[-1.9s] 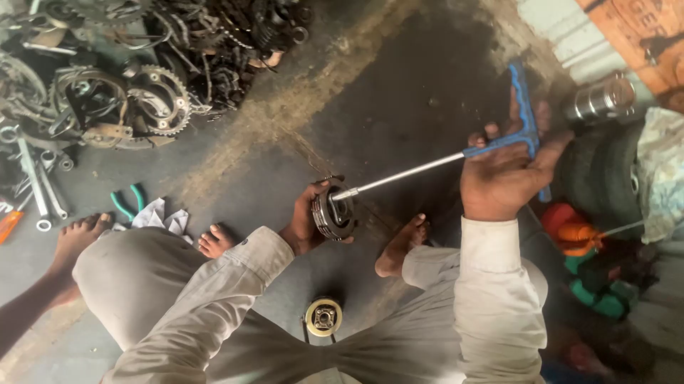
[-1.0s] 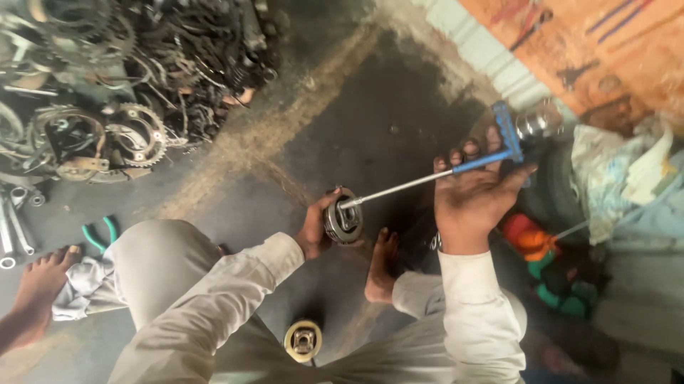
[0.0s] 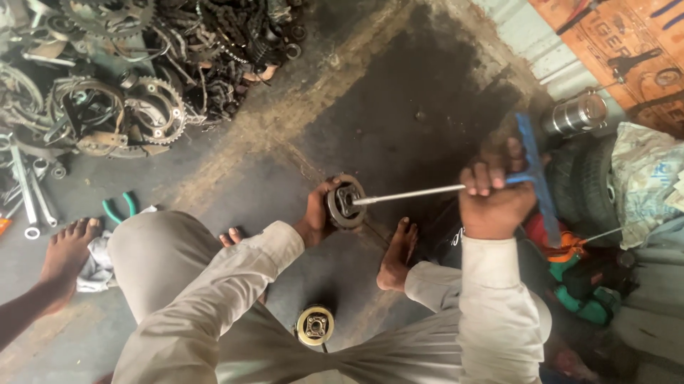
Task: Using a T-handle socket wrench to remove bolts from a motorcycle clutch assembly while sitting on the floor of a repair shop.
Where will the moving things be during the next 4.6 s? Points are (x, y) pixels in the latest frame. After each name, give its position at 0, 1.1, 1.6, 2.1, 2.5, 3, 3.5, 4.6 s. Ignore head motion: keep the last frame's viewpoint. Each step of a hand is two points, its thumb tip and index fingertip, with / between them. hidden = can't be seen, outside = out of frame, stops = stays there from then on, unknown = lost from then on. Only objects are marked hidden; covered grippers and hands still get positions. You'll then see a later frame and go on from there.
blue T-handle socket wrench: (447, 189) (443, 191) (423, 184) (388, 193) (385, 186) (420, 186) (453, 169) (460, 165)
round silver clutch assembly: (345, 202) (340, 176) (314, 169) (306, 165) (295, 162) (327, 201) (336, 191) (344, 189)
left hand: (335, 181)/(358, 187) (332, 164)/(345, 155) (316, 155)/(319, 136) (319, 191)/(311, 136) (311, 182)/(300, 137) (323, 188)/(330, 191) (324, 176)/(344, 174) (331, 174)/(355, 174)
right hand: (548, 161)/(513, 149) (560, 178)/(513, 169) (506, 166)/(475, 174) (424, 184)/(443, 192) (425, 168)/(441, 179) (482, 131)/(490, 151) (561, 131)/(537, 138) (542, 108)/(494, 117)

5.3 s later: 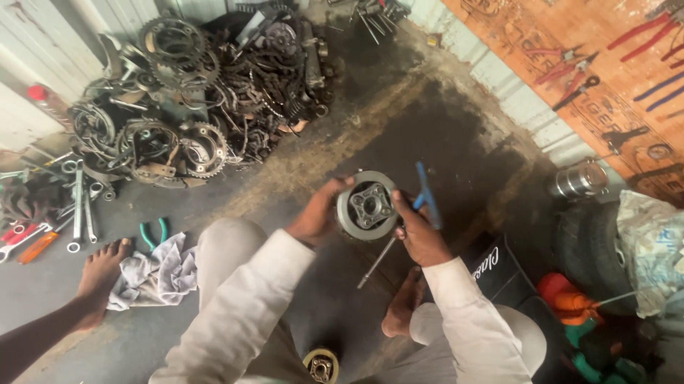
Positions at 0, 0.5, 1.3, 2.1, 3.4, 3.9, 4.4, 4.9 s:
blue T-handle socket wrench: (391, 242) (402, 239) (457, 211) (443, 198) (442, 199) (432, 217) (393, 243) (417, 186)
round silver clutch assembly: (369, 206) (374, 205) (452, 160) (453, 140) (450, 139) (435, 159) (382, 193) (339, 202)
crumpled white rag: (155, 275) (153, 277) (155, 323) stops
left hand: (346, 184)/(359, 187) (113, 263)/(121, 242) (115, 262)/(121, 240) (129, 253)/(130, 232) (299, 121)/(291, 115) (248, 314)/(249, 277) (331, 166)/(375, 187) (320, 181)/(354, 184)
right hand: (397, 194)/(389, 198) (402, 201)/(402, 218) (500, 164)/(477, 165) (493, 146)/(477, 142) (493, 146)/(475, 145) (474, 160)/(458, 160) (415, 204)/(406, 186) (411, 165)/(411, 163)

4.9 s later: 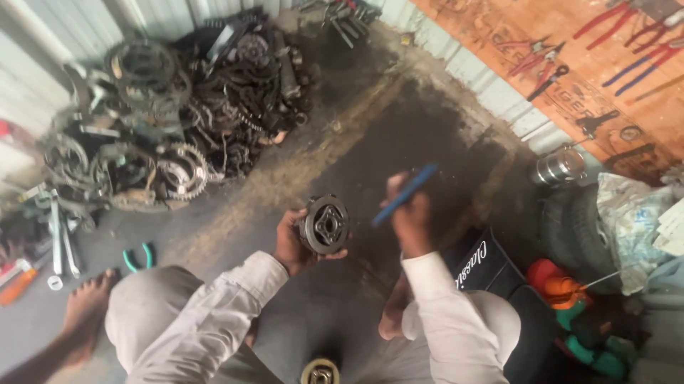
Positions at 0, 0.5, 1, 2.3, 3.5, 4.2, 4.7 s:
blue T-handle socket wrench: (402, 203) (434, 219) (445, 221) (430, 216) (427, 226) (427, 228) (422, 207)
round silver clutch assembly: (325, 225) (318, 222) (333, 227) (329, 230) (333, 245) (333, 244) (327, 232)
left hand: (304, 207)/(339, 206) (298, 209)/(331, 203) (317, 208)/(344, 207) (329, 209)/(335, 198) (333, 212)/(350, 233) (333, 208)/(351, 231) (326, 204)/(339, 218)
right hand: (393, 183)/(395, 180) (542, 189)/(481, 169) (569, 216)/(531, 180) (546, 218)/(512, 196) (535, 216)/(510, 196) (526, 210)/(516, 203) (493, 195)/(511, 177)

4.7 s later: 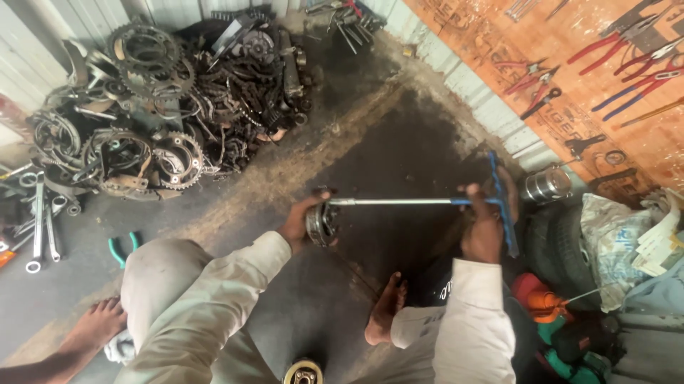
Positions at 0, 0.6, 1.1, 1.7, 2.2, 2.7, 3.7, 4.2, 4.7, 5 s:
blue T-handle socket wrench: (417, 202) (394, 210) (390, 214) (393, 219) (390, 224) (398, 219) (424, 221) (420, 220) (414, 220) (413, 220)
round silver clutch assembly: (322, 222) (307, 201) (308, 204) (310, 215) (309, 225) (310, 244) (314, 217) (323, 216) (319, 217) (319, 221)
left hand: (322, 194)/(334, 210) (325, 223)/(314, 168) (325, 227)/(317, 177) (325, 240)/(321, 191) (318, 238)/(318, 203) (313, 225)/(322, 232) (318, 212)/(330, 202) (329, 222)/(335, 192) stops
right hand: (485, 193)/(504, 177) (452, 205)/(450, 210) (431, 206)/(439, 212) (431, 203)/(444, 213) (432, 209)/(452, 211) (441, 183)/(454, 199) (510, 182)/(498, 210) (504, 180)/(492, 205) (471, 185)/(481, 199) (469, 181)/(480, 187)

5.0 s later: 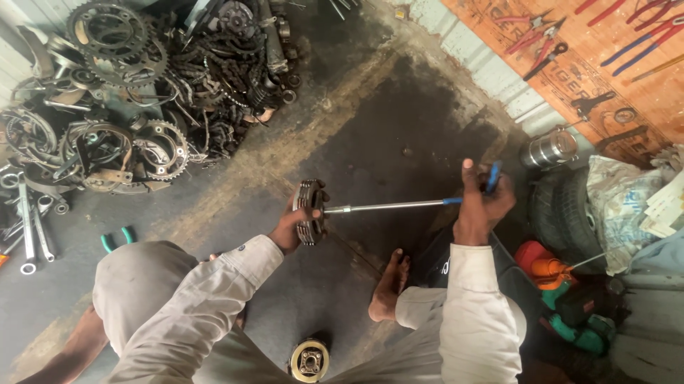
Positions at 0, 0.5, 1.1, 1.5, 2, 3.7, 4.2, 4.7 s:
blue T-handle socket wrench: (408, 205) (409, 213) (390, 231) (344, 255) (318, 283) (443, 378) stops
round silver clutch assembly: (310, 212) (316, 219) (329, 245) (290, 256) (281, 268) hidden hidden hidden
left hand: (315, 214)/(322, 184) (316, 213)/(325, 206) (339, 230)/(345, 234) (151, 306)/(146, 288) (283, 227)/(282, 232) unknown
right hand: (466, 161)/(477, 168) (480, 160)/(476, 180) (446, 174)/(424, 180) (348, 226)/(349, 226) (312, 243)/(314, 224) (459, 138)/(406, 118) (446, 137)/(398, 119) (431, 138)/(386, 128)

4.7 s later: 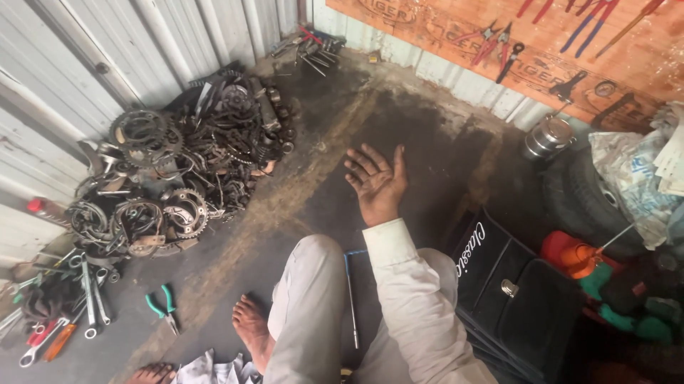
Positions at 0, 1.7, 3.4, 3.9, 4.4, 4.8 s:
round silver clutch assembly: hidden (256, 288) (256, 288) (256, 288) (256, 288) (293, 273)
right hand: (405, 150)/(364, 148) (395, 143)/(361, 143) (326, 215)/(325, 203) (350, 224)/(358, 215) (355, 275)/(361, 266) (340, 248)/(347, 250)

